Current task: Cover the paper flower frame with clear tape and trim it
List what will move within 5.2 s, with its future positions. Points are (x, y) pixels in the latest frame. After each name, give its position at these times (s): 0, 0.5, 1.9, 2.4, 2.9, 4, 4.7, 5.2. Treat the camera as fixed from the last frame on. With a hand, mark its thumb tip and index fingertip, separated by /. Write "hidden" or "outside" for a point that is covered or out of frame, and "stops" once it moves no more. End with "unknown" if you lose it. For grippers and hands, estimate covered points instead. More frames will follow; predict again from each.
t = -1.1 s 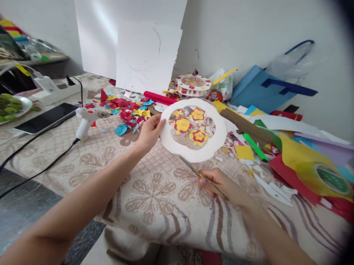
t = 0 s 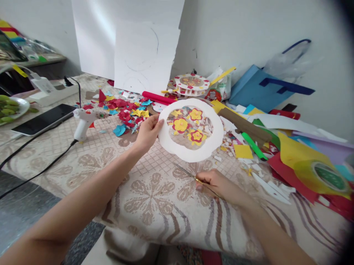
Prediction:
white paper flower frame: (191, 130) (185, 109) (197, 119) (197, 119) (199, 122) (203, 141) (191, 116) (198, 117)
gold-handled scissors: (198, 181) (215, 157) (231, 142) (237, 142) (240, 147) (256, 143) (243, 145) (210, 171)
left hand: (164, 121)/(166, 117) (167, 122)/(166, 121) (187, 142)/(185, 133) (187, 141)/(185, 134) (185, 141)/(182, 133) (179, 131)/(179, 125) (179, 132)/(176, 126) (174, 126)/(173, 116)
right hand: (193, 185)/(209, 189) (210, 162)/(208, 166) (226, 146)/(228, 154) (232, 141)/(231, 154) (233, 143)/(238, 154) (243, 143)/(243, 153) (245, 150)/(226, 155) (205, 176)/(210, 183)

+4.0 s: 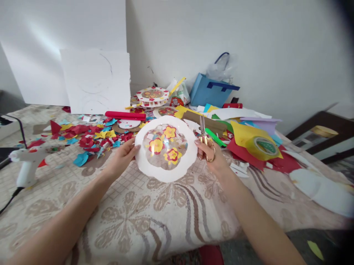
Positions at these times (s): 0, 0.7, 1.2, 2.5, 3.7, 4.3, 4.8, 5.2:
white paper flower frame: (166, 148) (151, 128) (155, 128) (163, 138) (158, 131) (152, 125) (156, 129) (160, 133)
gold-handled scissors: (205, 138) (196, 142) (176, 173) (174, 176) (173, 181) (193, 144) (197, 142) (199, 141)
left hand: (142, 145)/(144, 139) (141, 146)/(140, 141) (134, 142)/(134, 132) (138, 146)/(138, 132) (134, 142)/(134, 135) (136, 142)/(135, 139) (142, 146)/(141, 142) (145, 149)/(145, 144)
right hand: (195, 141)/(200, 148) (196, 147)/(188, 154) (172, 180)/(180, 185) (169, 181)/(179, 187) (168, 191)/(184, 186) (192, 144)/(188, 153) unknown

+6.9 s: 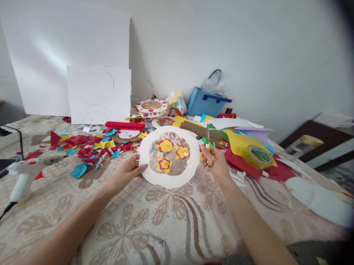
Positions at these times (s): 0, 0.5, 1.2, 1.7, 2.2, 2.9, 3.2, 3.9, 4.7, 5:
white paper flower frame: (169, 156) (168, 157) (161, 151) (161, 151) (161, 152) (164, 157) stops
gold-handled scissors: (209, 146) (206, 147) (199, 154) (199, 154) (202, 152) (199, 154) (198, 154) (198, 154) (200, 153) (201, 152)
left hand: (150, 165)/(148, 160) (147, 163)/(147, 158) (140, 157)/(139, 153) (139, 158)/(139, 152) (140, 158)/(139, 153) (142, 159)/(142, 154) stops
right hand: (202, 146)/(203, 154) (204, 146)/(202, 156) (195, 157)/(203, 162) (196, 156)/(202, 160) (196, 153)/(205, 161) (193, 158)/(202, 161) (194, 158)/(202, 160) (192, 158)/(203, 161) (194, 154)/(204, 162) (196, 153)/(204, 162)

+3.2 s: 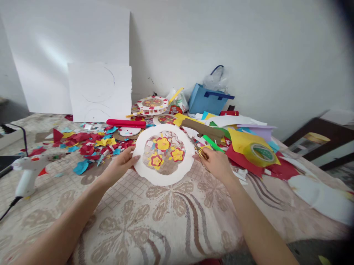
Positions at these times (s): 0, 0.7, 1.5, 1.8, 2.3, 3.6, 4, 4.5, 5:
white paper flower frame: (164, 154) (164, 154) (164, 154) (164, 156) (163, 175) (158, 192) (159, 193) (157, 189) (150, 187)
gold-handled scissors: (199, 151) (199, 151) (201, 150) (202, 150) (202, 150) (194, 161) (192, 161) (190, 164) (189, 161)
left hand: (142, 156)/(142, 151) (142, 156)/(142, 150) (142, 156)/(143, 151) (142, 156)/(143, 150) (139, 166)/(145, 157) (138, 177)/(146, 168) (138, 174)/(145, 164) (138, 169)/(142, 163) (134, 156)/(137, 153)
right hand: (194, 155)/(203, 158) (193, 156)/(204, 159) (195, 151)/(204, 159) (196, 150)/(205, 159) (196, 151)/(205, 160) (187, 164)/(199, 168) (186, 164)/(198, 169) (183, 167)/(195, 170) (183, 165)/(195, 169)

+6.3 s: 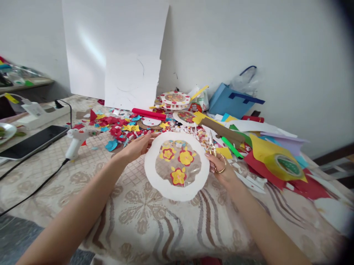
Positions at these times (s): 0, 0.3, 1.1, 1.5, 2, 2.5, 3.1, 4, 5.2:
white paper flower frame: (177, 165) (176, 165) (163, 177) (163, 179) (164, 178) (160, 180) (163, 183) stops
gold-handled scissors: (213, 152) (213, 152) (204, 161) (205, 163) (204, 162) (203, 160) (200, 159) stops
left hand: (153, 132)/(163, 137) (159, 141)/(162, 138) (160, 144)/(163, 142) (161, 146)/(165, 142) (161, 145)/(165, 143) (160, 145)/(161, 144) (190, 147)/(185, 155) (186, 150)/(183, 155) (186, 152)/(184, 157)
right hand: (206, 154)/(212, 163) (204, 154)/(211, 162) (199, 165)/(209, 170) (201, 166)/(212, 171) (200, 166)/(211, 171) (200, 163)/(209, 167) (198, 164)/(206, 161) (198, 165)/(202, 155) (198, 165)/(202, 154)

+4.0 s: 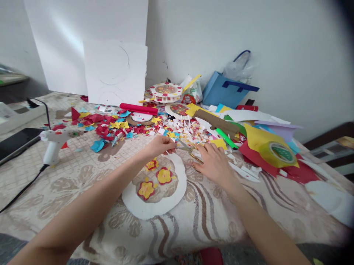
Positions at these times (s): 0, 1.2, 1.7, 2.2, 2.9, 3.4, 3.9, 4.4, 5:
gold-handled scissors: (191, 152) (192, 151) (189, 155) (202, 145) (218, 138) stops
left hand: (178, 145)/(175, 150) (179, 148)/(176, 153) (177, 150)/(174, 156) (174, 143)/(177, 149) (195, 156)/(196, 159) (195, 149)/(196, 153) (192, 142)/(194, 149) (197, 146)/(195, 149) (195, 137)/(192, 145)
right hand: (192, 160)/(196, 149) (192, 160)/(196, 148) (191, 163)/(193, 150) (200, 153)/(203, 142) (215, 144)/(217, 137) stops

